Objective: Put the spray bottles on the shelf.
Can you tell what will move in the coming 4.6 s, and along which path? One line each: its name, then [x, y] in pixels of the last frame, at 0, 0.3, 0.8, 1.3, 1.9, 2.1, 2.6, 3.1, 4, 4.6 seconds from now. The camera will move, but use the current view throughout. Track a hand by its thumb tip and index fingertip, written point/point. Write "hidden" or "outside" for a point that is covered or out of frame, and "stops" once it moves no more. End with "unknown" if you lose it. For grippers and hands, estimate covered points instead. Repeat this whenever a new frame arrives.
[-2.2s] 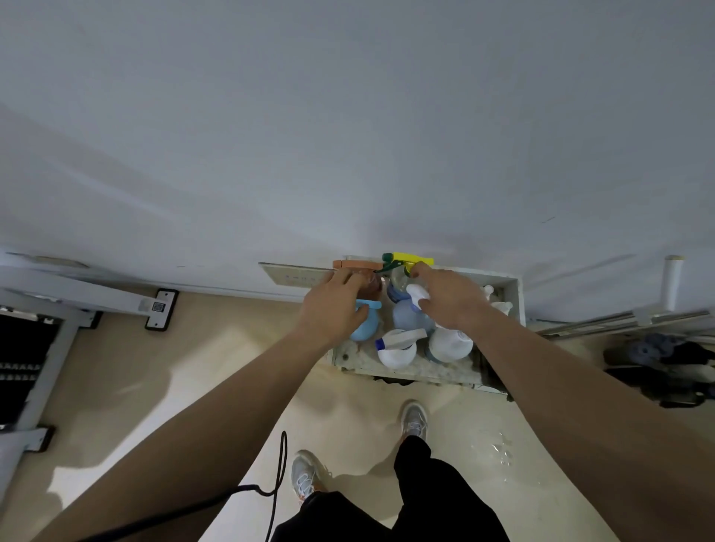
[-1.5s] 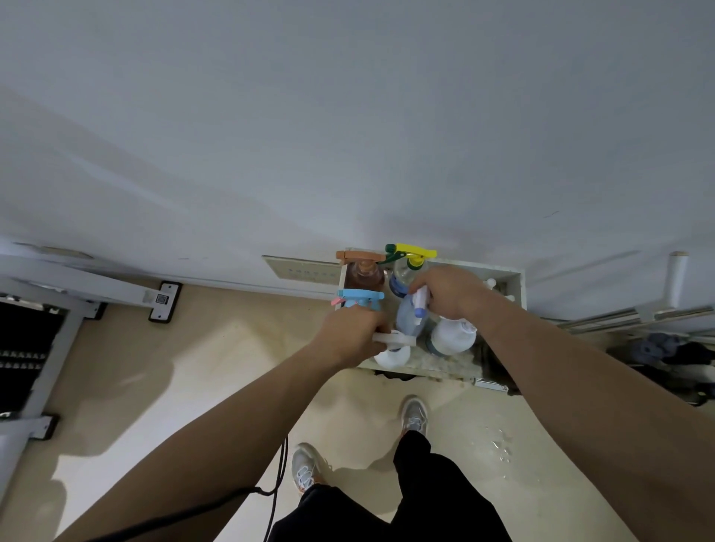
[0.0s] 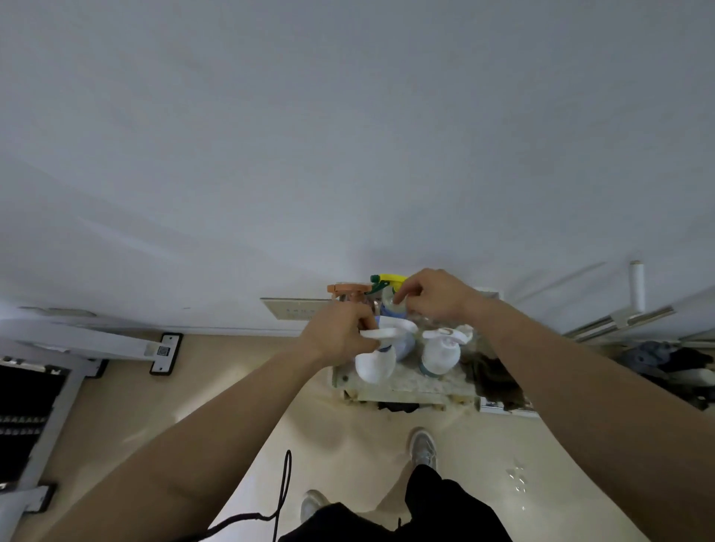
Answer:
white spray bottle with blue nozzle: [377, 358] [394, 323] [443, 261] [453, 266] [440, 287] [441, 291] [439, 287] [439, 287] [450, 294] [440, 301]
orange spray bottle: [352, 294] [352, 294] [352, 294] [375, 303] [398, 282] [409, 271] stops
small clear mist bottle: hidden hidden [449, 312] hidden hidden hidden hidden hidden [495, 293] hidden
left hand: [382, 343]/[371, 336] [403, 296]/[394, 284] [436, 248]/[427, 225] [394, 277]/[399, 269] [450, 265]/[442, 245] [441, 263]/[437, 257] [443, 261]/[438, 254] [438, 261]/[435, 254] [451, 280]/[445, 274] [437, 286]/[430, 277]
right hand: [415, 300]/[396, 307] [423, 281]/[408, 277] [456, 227]/[459, 226] [474, 232]/[476, 237] [449, 260]/[452, 262] [447, 276]/[446, 261] [446, 310]/[446, 295] [464, 276]/[460, 275] [497, 289]/[496, 288] [470, 283]/[461, 267]

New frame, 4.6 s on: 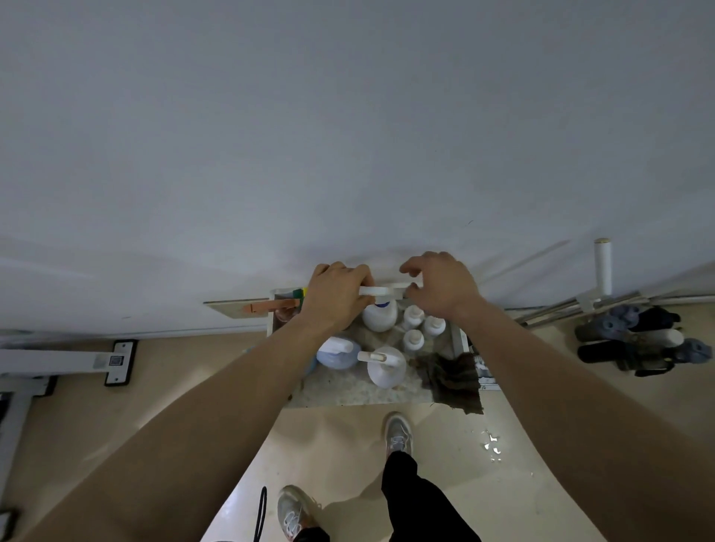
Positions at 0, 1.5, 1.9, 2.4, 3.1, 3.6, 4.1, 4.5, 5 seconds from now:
light blue spray bottle: [295, 359] [295, 359] [295, 359] [295, 359] [269, 347] [302, 358] stops
all-white spray bottle: [385, 367] [385, 367] [383, 367] [386, 351] stops
orange spray bottle: [280, 310] [286, 326] [283, 327] [289, 323] [281, 308] [287, 319] stops
left hand: [374, 295]/[365, 283] [302, 297]/[293, 277] [279, 304]/[283, 285] [290, 313]/[289, 300] [321, 338]/[324, 332] [269, 313]/[267, 289] [271, 302]/[275, 300] [263, 303]/[267, 306] [269, 306]/[273, 304]
right hand: [412, 288]/[402, 268] [376, 296]/[377, 272] [371, 376]/[375, 352] [389, 340]/[382, 340] [386, 342]/[385, 353] [337, 304]/[330, 278] [336, 292]/[327, 293] [343, 295]/[333, 298] [334, 303]/[325, 290]

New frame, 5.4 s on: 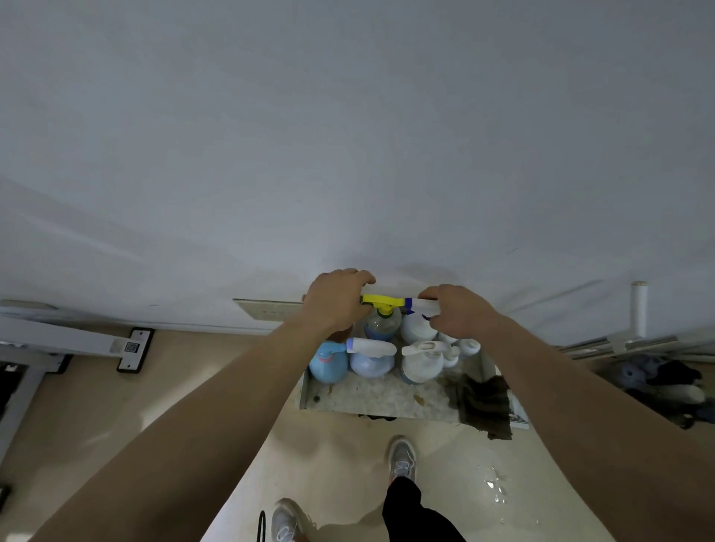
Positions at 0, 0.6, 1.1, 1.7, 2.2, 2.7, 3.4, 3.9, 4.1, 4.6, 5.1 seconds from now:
white spray bottle with blue nozzle: [418, 321] [427, 322] [508, 302] stops
clear spray bottle with yellow trigger: [382, 318] [386, 320] [363, 303] stops
small clear mist bottle: hidden hidden [479, 326] [481, 322] [480, 321] [479, 331] [478, 346] [478, 346] [476, 343] [492, 338] [510, 345]
small white bottle: hidden hidden [454, 334] [454, 334] [454, 334] [455, 333] [457, 331] [470, 318] [472, 318] [470, 315] [468, 313]
small white bottle: [469, 346] [469, 346] [469, 346] [500, 342] [505, 341] [540, 302] [490, 315] stops
left hand: [372, 304]/[371, 277] [380, 309]/[380, 300] [461, 307]/[459, 290] [467, 326]/[467, 317] [477, 321]/[481, 309] [481, 334]/[478, 324] [464, 328]/[460, 316] [463, 308]/[467, 303] [473, 306]/[472, 301] [475, 332]/[473, 322] [464, 344]/[466, 336]
right hand: [435, 318]/[420, 301] [429, 317]/[421, 297] [509, 320]/[508, 307] [480, 347]/[478, 335] [491, 337]/[492, 334] [521, 304]/[525, 302] [488, 316]/[487, 313] [488, 350]/[487, 335] [475, 341]/[474, 328] [490, 333]/[493, 346] [507, 342]/[507, 355]

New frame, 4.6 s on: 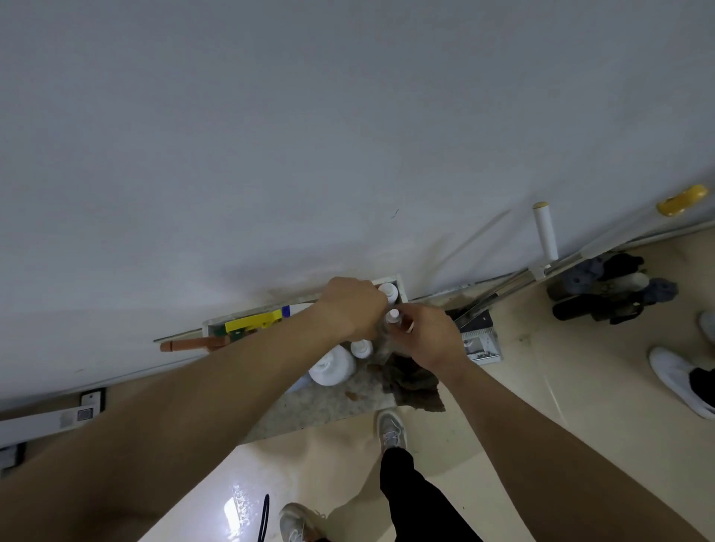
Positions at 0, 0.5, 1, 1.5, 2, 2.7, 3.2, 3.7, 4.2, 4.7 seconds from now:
small clear mist bottle: [392, 320] [410, 322] [399, 337] [358, 320] [360, 316] [360, 316] [360, 316] [360, 316] [362, 315] [375, 311]
small white bottle: [361, 348] [364, 350] [393, 316] [389, 313] [389, 313] [389, 313] [389, 313] [389, 315] [389, 316] [395, 311]
left hand: [371, 319]/[367, 309] [366, 334]/[367, 325] [389, 308]/[389, 305] [343, 278]/[343, 273] [349, 283]/[349, 276] [366, 297]/[358, 288] [375, 294]/[365, 275] [413, 313]/[396, 303] [373, 328]/[354, 313] [368, 307]/[363, 304]
right hand: [389, 315]/[399, 325] [405, 321]/[413, 332] [395, 329]/[403, 340] [359, 318]/[364, 319] [371, 307]/[379, 312] [392, 285]/[399, 295] [398, 287]/[400, 278] [423, 308]/[410, 298] [394, 326]/[392, 307] [395, 313]/[400, 310]

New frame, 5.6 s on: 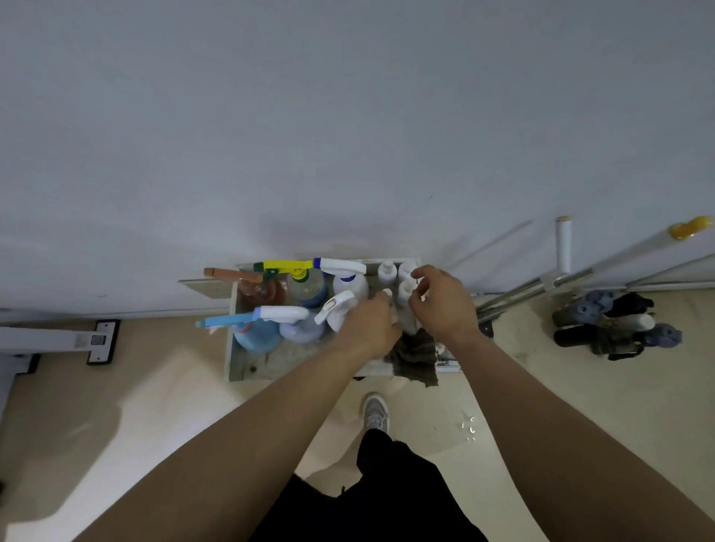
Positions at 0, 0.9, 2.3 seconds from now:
light blue spray bottle: [255, 333] [216, 327] [268, 332]
left hand: [399, 320]/[390, 310] [263, 309]/[267, 306] [340, 248]/[344, 248]
right hand: [414, 288]/[412, 273] [329, 316]/[339, 310] [391, 285]/[391, 284]

